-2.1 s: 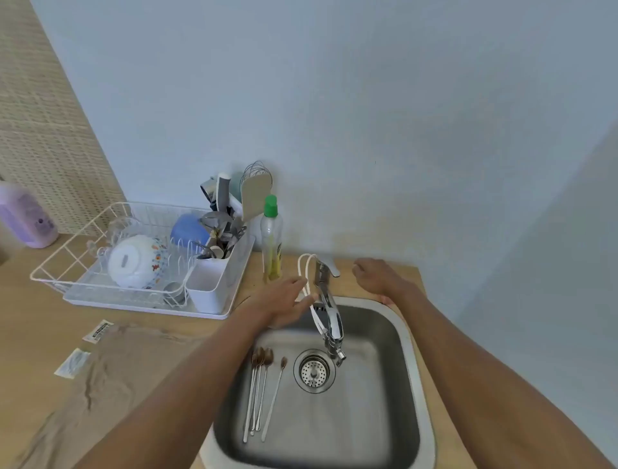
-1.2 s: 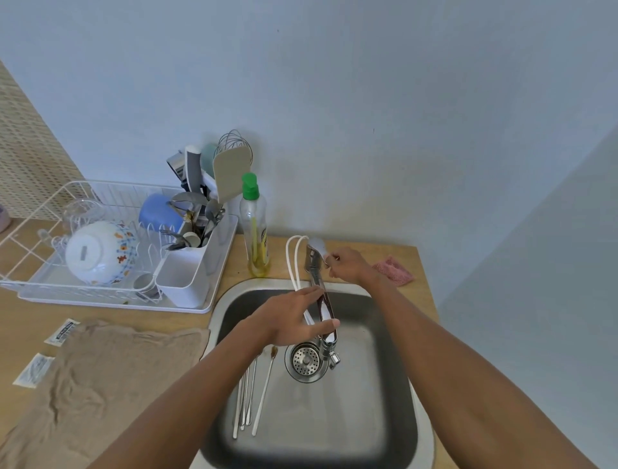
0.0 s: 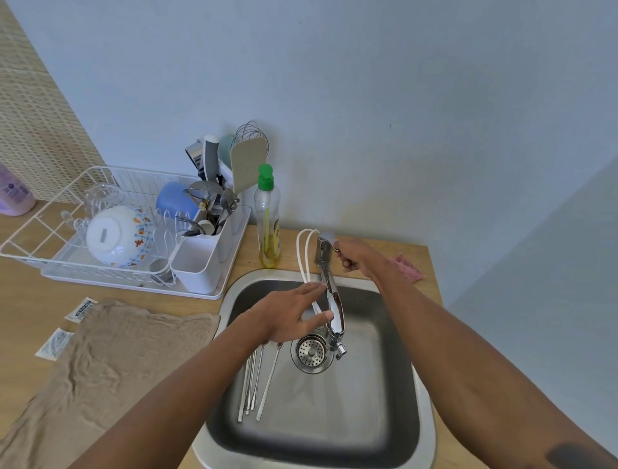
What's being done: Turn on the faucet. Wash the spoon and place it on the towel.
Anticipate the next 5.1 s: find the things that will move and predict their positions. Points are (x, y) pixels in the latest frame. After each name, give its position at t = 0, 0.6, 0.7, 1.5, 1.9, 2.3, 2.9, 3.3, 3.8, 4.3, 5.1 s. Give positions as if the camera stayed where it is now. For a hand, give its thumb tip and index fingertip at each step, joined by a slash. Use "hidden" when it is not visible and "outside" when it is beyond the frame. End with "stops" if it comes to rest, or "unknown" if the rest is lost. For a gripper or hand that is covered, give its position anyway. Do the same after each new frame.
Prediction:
pink dish sponge: (408, 269) (408, 269) (408, 269) (388, 288) (341, 376) (312, 368) (308, 366) (314, 362) (312, 387) (302, 377) (304, 383)
long slim metal spoon: (268, 380) (268, 380) (268, 380) (268, 380) (268, 380) (270, 366) (270, 361) (274, 380) (275, 382) (289, 390) (282, 375)
left hand: (331, 312)/(327, 282) (318, 312)/(316, 281) (311, 315)/(309, 281) (292, 346)/(285, 328) (280, 370)/(274, 362) (278, 365)/(269, 363) (274, 364)/(269, 363) (277, 376)/(276, 373) (276, 383)/(280, 388) (291, 383)/(292, 403) (285, 365)/(267, 382)
right hand: (338, 246)/(337, 254) (362, 252)/(364, 258) (372, 263)/(378, 261) (382, 288)/(386, 296) (349, 346)/(338, 350) (340, 358)/(326, 361) (337, 372)/(327, 366) (337, 362)/(330, 351) (340, 359)/(320, 359) (318, 361)/(306, 360) (318, 365)/(310, 370)

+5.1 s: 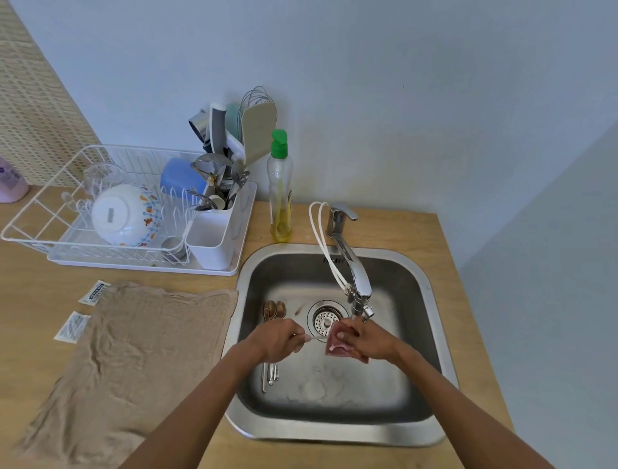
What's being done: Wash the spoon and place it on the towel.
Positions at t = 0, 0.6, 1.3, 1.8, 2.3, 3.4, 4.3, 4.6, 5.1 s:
pink dish sponge: (343, 341) (337, 340) (339, 332) (337, 333) (338, 325) (354, 359) (373, 343) (381, 355) (382, 355)
long slim metal spoon: (314, 338) (311, 334) (321, 353) (323, 356) (331, 360) (330, 316) (314, 342) (343, 328) (362, 307)
left hand: (308, 334)/(293, 351) (305, 333)/(293, 350) (314, 363)/(311, 380) (320, 365)/(318, 391) (322, 385)/(332, 407) (313, 295)/(310, 296) (299, 348)/(313, 357) (344, 329)/(352, 336) (353, 332)/(361, 336)
right hand: (340, 332)/(332, 338) (340, 333)/(331, 341) (344, 322)/(329, 326) (339, 324)/(329, 324) (344, 315)/(334, 322) (354, 349)/(348, 354) (377, 333)/(370, 336) (384, 342)/(379, 346) (385, 343)/(379, 346)

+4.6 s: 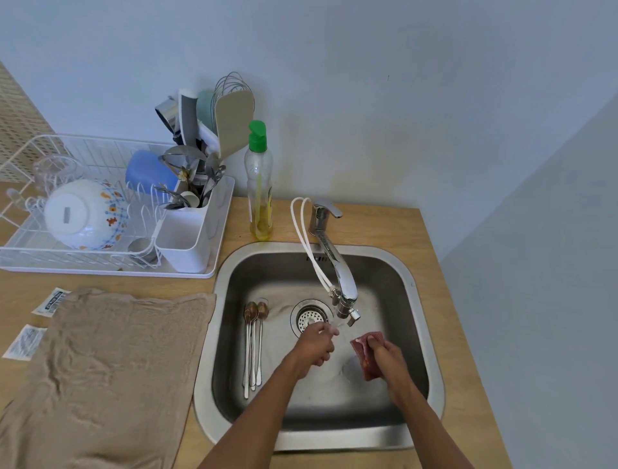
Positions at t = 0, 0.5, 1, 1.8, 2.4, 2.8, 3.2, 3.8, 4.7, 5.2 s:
pink dish sponge: (367, 355) (368, 355) (365, 360) (344, 366) (330, 361) (318, 368) (315, 367) (300, 356) (304, 361) (301, 375)
long slim metal spoon: (328, 331) (347, 308) (332, 335) (205, 368) (147, 385) (148, 377) stops
long slim metal spoon: hidden hidden hidden hidden hidden hidden hidden (252, 350) (282, 354) (269, 361)
left hand: (329, 330)/(337, 337) (338, 333)/(346, 337) (316, 348)/(317, 349) (182, 300)/(182, 318) (153, 309)/(140, 303) (247, 344)/(249, 334) (247, 337)/(249, 328) (261, 342)/(265, 348) (278, 349)/(259, 365) (252, 353)/(232, 368)
right hand: (369, 341)/(365, 345) (370, 342)/(364, 346) (367, 347)/(362, 351) (346, 352)/(340, 355) (332, 350)/(328, 346) (320, 357)/(316, 358) (315, 362)/(313, 365) (308, 341)/(300, 340) (302, 351)/(295, 362) (301, 363)/(296, 377)

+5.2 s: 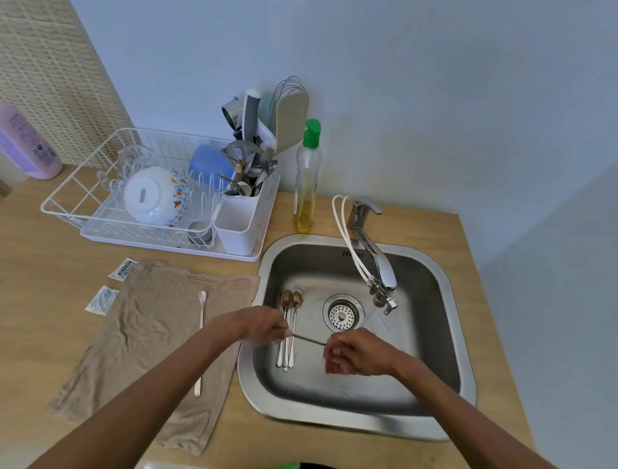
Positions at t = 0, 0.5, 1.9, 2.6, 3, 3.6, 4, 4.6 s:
pink dish sponge: (335, 357) (338, 325) (340, 314) (362, 324) (368, 315) (399, 342) (395, 349) (395, 352)
long slim metal spoon: (307, 339) (315, 349) (345, 338) (318, 307) (328, 337) (367, 315) stops
left hand: (292, 330)/(273, 341) (306, 355)/(307, 376) (296, 322)/(296, 328) (293, 295)/(301, 299) (308, 345)/(322, 354) (367, 317)/(372, 331) (378, 321)/(388, 315) (366, 322)/(378, 334)
right hand: (336, 346)/(330, 358) (343, 320)/(334, 317) (344, 307)/(336, 309) (362, 318)/(355, 322) (368, 306)/(358, 316) (405, 329)/(396, 337) (400, 336)/(389, 342) (402, 341)/(391, 348)

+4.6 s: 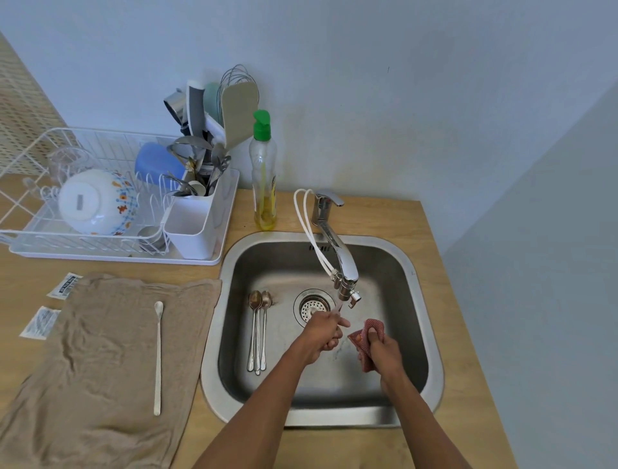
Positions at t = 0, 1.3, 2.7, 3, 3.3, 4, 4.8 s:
pink dish sponge: (366, 343) (367, 349) (337, 335) (335, 341) (332, 341) (299, 329) (299, 337)
long slim metal spoon: (339, 309) (328, 298) (286, 330) (218, 334) (153, 366) (148, 369) (148, 369)
left hand: (335, 316)/(347, 327) (324, 321)/(332, 319) (276, 298)/(276, 294) (196, 282)/(207, 282) (156, 298)/(156, 307) (246, 305)/(246, 302) (254, 322)/(250, 316)
right hand: (372, 332)/(361, 340) (373, 336)/(366, 346) (331, 316)/(328, 329) (322, 327)/(326, 336) (321, 324)/(324, 333) (298, 308)/(296, 321) (298, 316)/(296, 324)

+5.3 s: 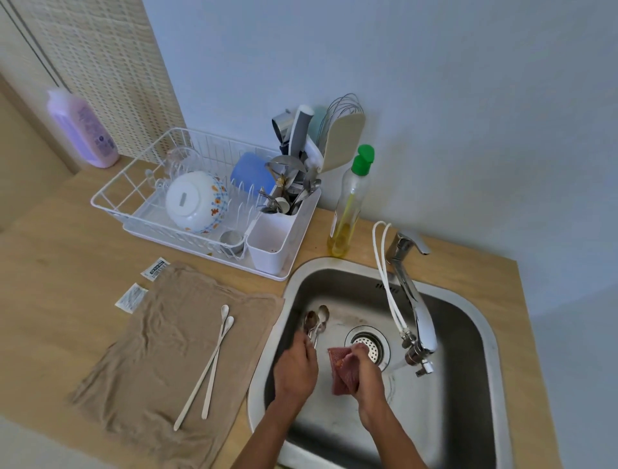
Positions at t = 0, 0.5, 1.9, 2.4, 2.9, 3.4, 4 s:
pink dish sponge: (343, 369) (350, 357) (332, 403) (336, 403) (342, 347) (345, 346) (347, 345)
long metal spoon: (315, 338) (308, 354) (309, 379) (313, 381) (319, 374) (329, 378) (319, 362)
left hand: (309, 341)/(307, 337) (306, 357)/(312, 360) (304, 365)/(302, 371) (307, 371)/(296, 377) (313, 377)/(314, 398) (321, 379)/(325, 405) (307, 359)/(301, 382)
right hand: (349, 350)/(343, 355) (362, 340)/(356, 341) (325, 391)/(317, 397) (327, 392)/(324, 408) (340, 341)/(330, 345) (347, 338)/(337, 345) (346, 337)/(337, 340)

